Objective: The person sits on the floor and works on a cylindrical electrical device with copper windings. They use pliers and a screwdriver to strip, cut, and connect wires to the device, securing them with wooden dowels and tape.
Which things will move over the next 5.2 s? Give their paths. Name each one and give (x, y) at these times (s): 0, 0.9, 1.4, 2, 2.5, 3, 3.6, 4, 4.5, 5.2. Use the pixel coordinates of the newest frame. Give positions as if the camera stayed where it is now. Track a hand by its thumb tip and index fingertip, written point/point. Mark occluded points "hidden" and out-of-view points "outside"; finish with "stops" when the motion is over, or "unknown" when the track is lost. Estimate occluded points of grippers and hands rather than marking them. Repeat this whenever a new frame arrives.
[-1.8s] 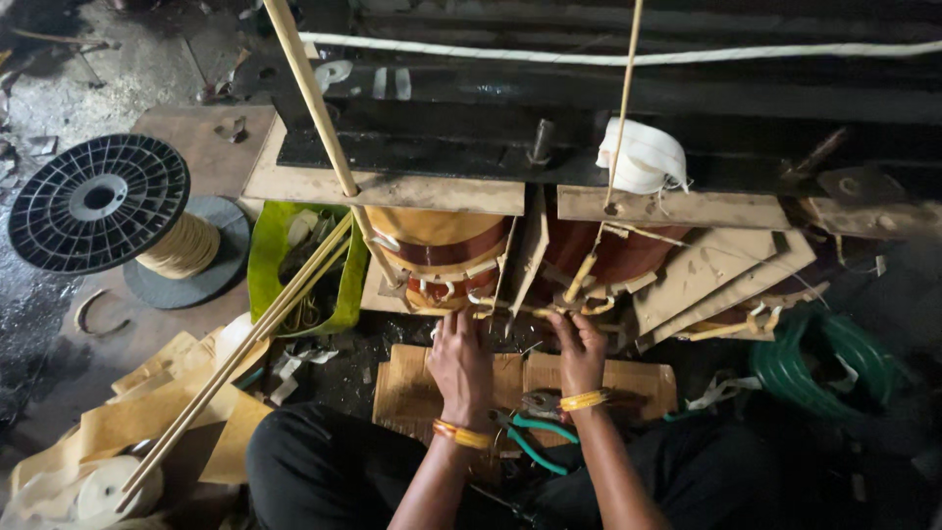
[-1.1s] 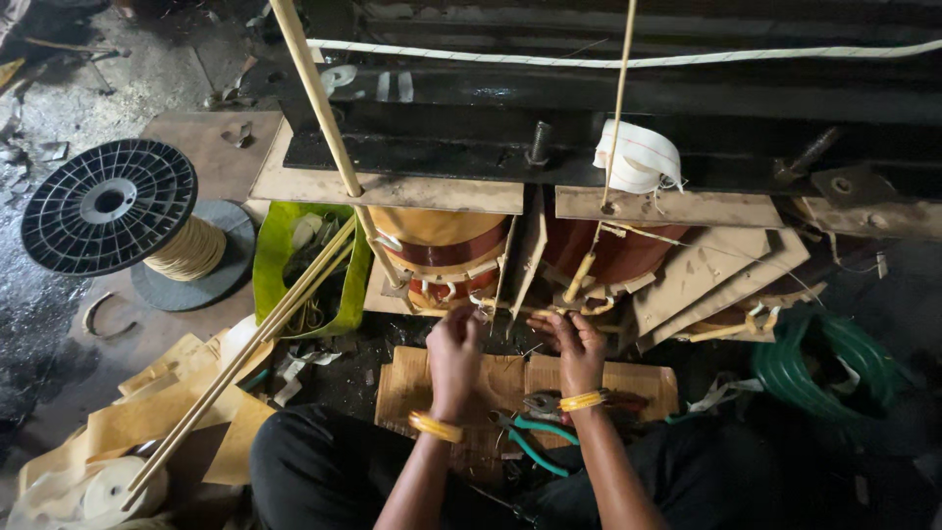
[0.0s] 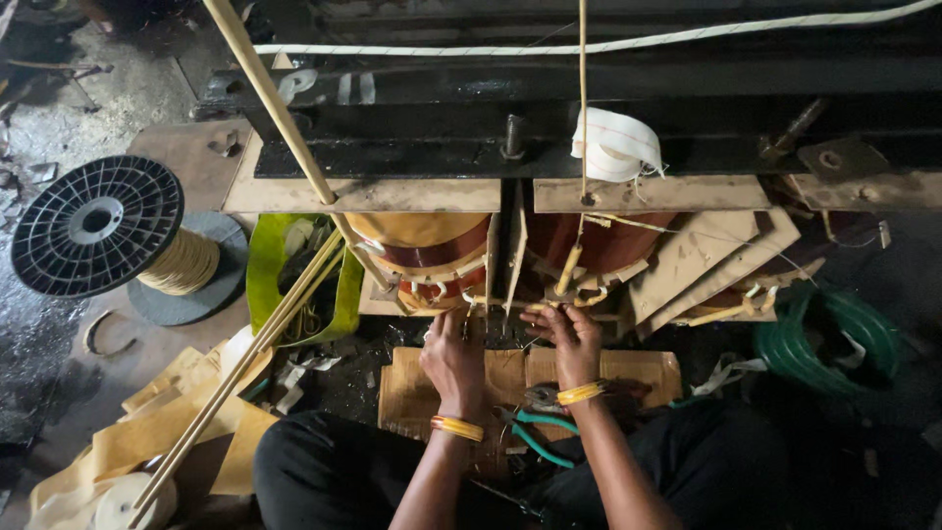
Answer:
left hand: (472, 315)/(465, 314) (466, 309)/(464, 309) (468, 316)/(464, 315) (456, 305)/(474, 316) (463, 317)/(461, 309) (463, 313)/(472, 316) (471, 315)/(477, 317) (461, 309)/(466, 312) (465, 319)/(450, 311) (468, 314)/(481, 316)
right hand: (550, 306)/(541, 305) (547, 310)/(541, 306) (549, 308)/(538, 307) (548, 309)/(538, 306) (545, 311)/(541, 303) (549, 310)/(538, 308) (548, 309)/(539, 307) (548, 310)/(537, 308) (546, 309)/(539, 302) (530, 446)/(543, 411)

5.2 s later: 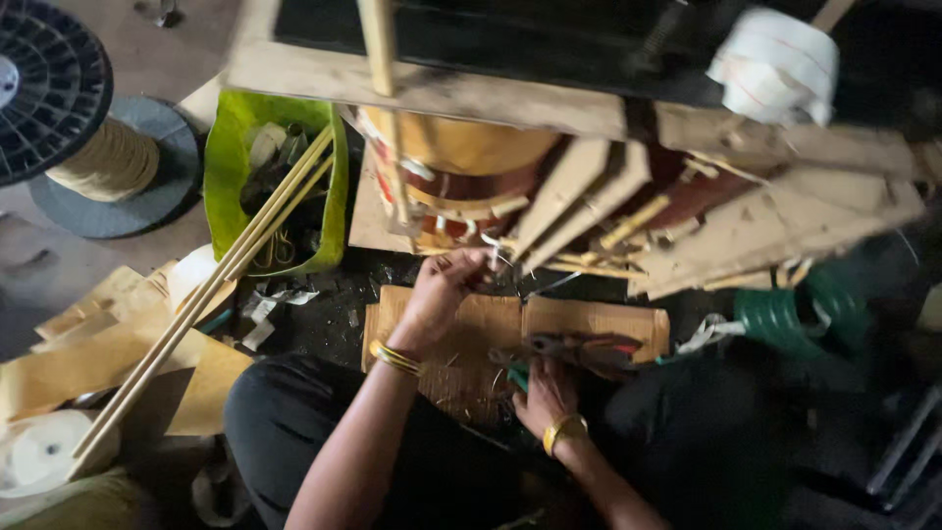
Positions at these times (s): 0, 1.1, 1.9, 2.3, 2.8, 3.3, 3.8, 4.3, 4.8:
teal-handled side cutters: (515, 374) (523, 291) (466, 392) stops
teal-handled long-nose pliers: hidden hidden hidden hidden hidden hidden (635, 359) (526, 384) (540, 325)
red-handled pliers: (577, 349) hidden (569, 354) (515, 350) (492, 360) stops
short white-sleeved coil wire: (495, 250) (513, 250) (496, 253) (489, 250) (492, 247) (492, 247) (501, 252) (507, 256) (514, 259)
left hand: (478, 255)/(491, 258) (505, 260)/(511, 261) (485, 262)/(500, 266) (476, 271)/(489, 277) (483, 293)/(490, 291) (480, 284)/(485, 284) (487, 265)/(496, 253) (497, 263)/(507, 247) (499, 257)/(502, 262)
right hand: (515, 391)/(530, 357) (523, 303)/(539, 283) (596, 370)/(598, 336) (537, 384)/(536, 344) (624, 384)/(635, 367) (631, 362)/(643, 343) (649, 368)/(645, 336) (523, 382)/(510, 385) (531, 334)/(523, 336)

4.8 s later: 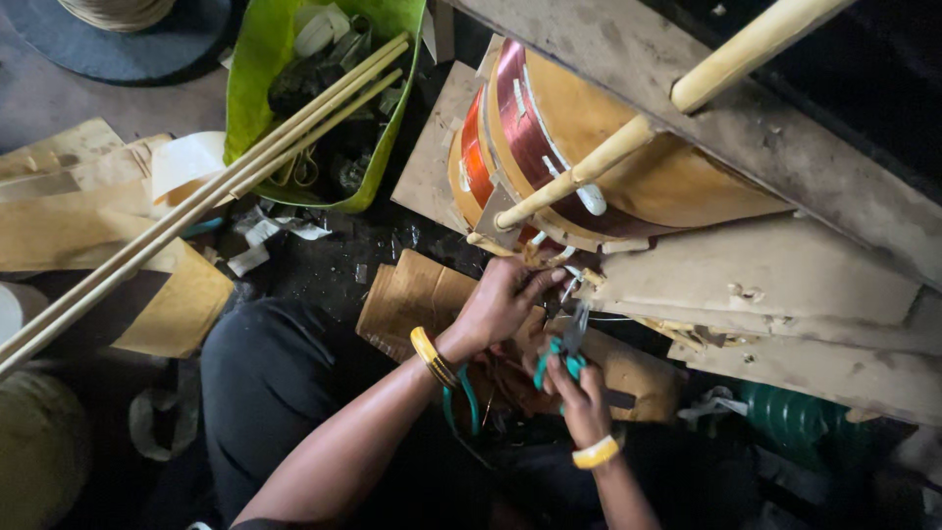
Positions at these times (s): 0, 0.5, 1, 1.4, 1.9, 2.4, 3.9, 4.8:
teal-handled long-nose pliers: (564, 350) (566, 323) (573, 320) (566, 330) (565, 334) (555, 340) (567, 337) (576, 345)
short white-sleeved coil wire: (573, 280) (575, 276) (578, 273) (583, 272) (586, 271) (588, 270) (591, 273) (585, 278)
left hand: (559, 274)/(555, 276) (560, 287)/(566, 276) (561, 287)/(568, 278) (558, 272)/(565, 264) (568, 273)/(568, 268) (567, 277)/(561, 270) (577, 274)/(562, 270) (579, 276)/(580, 235)
right hand: (552, 358)/(540, 353) (543, 327)/(540, 322) (549, 319)/(537, 329) (552, 335)/(541, 345) (549, 337)/(535, 342) (552, 337)/(527, 349) (557, 336)/(538, 350) (560, 350)/(543, 346)

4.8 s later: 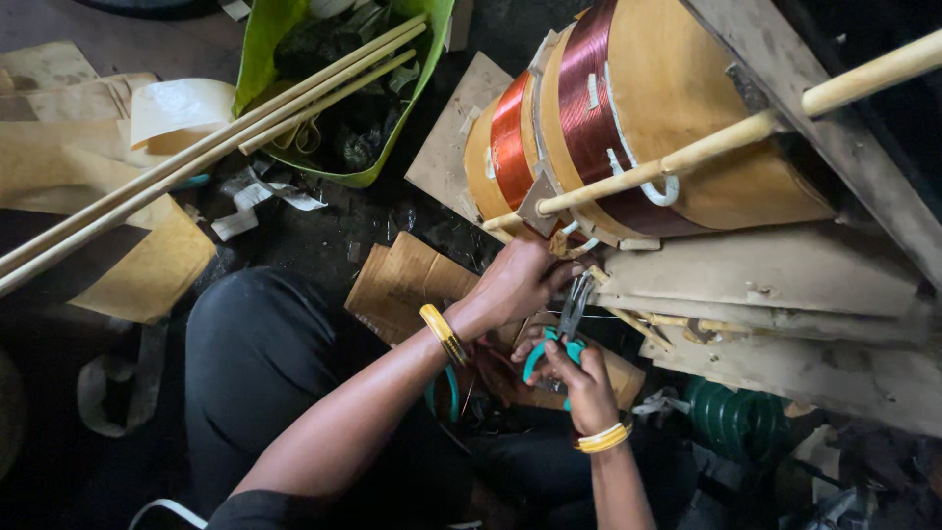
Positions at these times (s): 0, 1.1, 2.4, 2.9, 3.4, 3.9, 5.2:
teal-handled long-nose pliers: (562, 337) (562, 341) (562, 338) (551, 341) (582, 342) (576, 316) (585, 342)
left hand: (580, 271)/(584, 234) (555, 260)/(555, 255) (579, 265)/(579, 281) (574, 266)/(582, 283) (577, 268)/(583, 272) (569, 276)/(580, 275) (576, 264)/(584, 270)
right hand: (548, 341)/(529, 337) (549, 346)/(532, 340) (555, 337)/(537, 352) (548, 344)/(518, 347) (571, 355)/(554, 349) (563, 322)/(549, 307) (571, 353)/(560, 345)

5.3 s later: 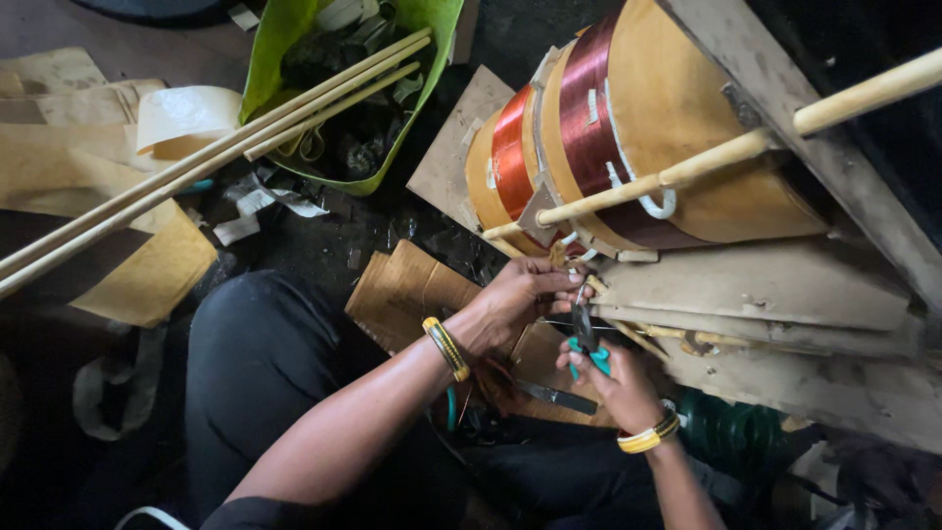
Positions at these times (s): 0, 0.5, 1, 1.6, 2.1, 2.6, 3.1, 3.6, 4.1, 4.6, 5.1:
teal-handled long-nose pliers: (584, 344) (606, 353) (607, 356) (586, 343) (615, 344) (575, 354) (583, 341) (571, 353) (529, 381) stops
short white-sleeved coil wire: (575, 275) (576, 286) (573, 282) (577, 285) (577, 288) (577, 282) (579, 283) (576, 278) (556, 260) (554, 262) (551, 249)
left hand: (577, 277)/(583, 280) (578, 289)/(585, 281) (576, 288)/(583, 280) (579, 291)/(586, 282) (579, 292)/(582, 286) (563, 270)/(572, 283) (567, 273)/(581, 283) (564, 266)/(571, 278) (561, 275)/(568, 266) (531, 285)/(546, 258) (527, 271)/(564, 255)
right hand: (574, 356)/(564, 349) (604, 360)/(587, 382) (592, 352)/(595, 341) (578, 337)/(595, 338) (594, 361)/(597, 370) (566, 359)/(544, 356) (573, 342)/(560, 362) (558, 358)/(544, 362) (645, 330)/(639, 313) (618, 308)/(613, 301) (600, 299)/(602, 292)

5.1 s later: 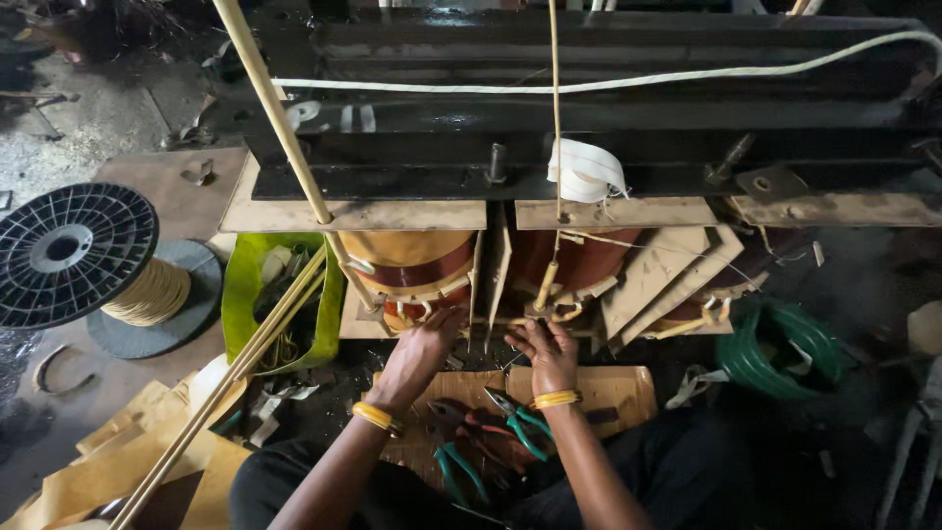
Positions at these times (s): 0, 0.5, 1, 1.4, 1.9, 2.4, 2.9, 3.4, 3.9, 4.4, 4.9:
teal-handled side cutters: (453, 465) (453, 465) (453, 465) (453, 465) (479, 457) (510, 448) (550, 435) (564, 450) (589, 487) (582, 484) (566, 480)
long thin lead wire: (662, 246) (662, 246) (662, 246) (590, 314) (558, 321) (565, 315) (570, 316) (587, 315) stops
white insulating sleeve: hidden hidden hidden outside outside outside outside outside outside outside (526, 445)
left hand: (442, 340)/(461, 313) (447, 334)/(451, 324) (515, 354)/(509, 330) (592, 393)/(606, 376) (511, 411)/(510, 397) (516, 424)/(509, 417) (525, 434)/(523, 429) (511, 488)/(509, 456) outside outside (532, 445)/(533, 428)
right hand: (532, 323)/(531, 318) (522, 321)/(524, 310) (754, 307)/(793, 284) (602, 430)/(589, 435) (444, 477)/(443, 456) (473, 473)/(469, 453) (537, 451)/(526, 405) (558, 480)/(548, 451) (583, 510)/(578, 500) (573, 504)/(569, 498) (562, 503)/(553, 490)

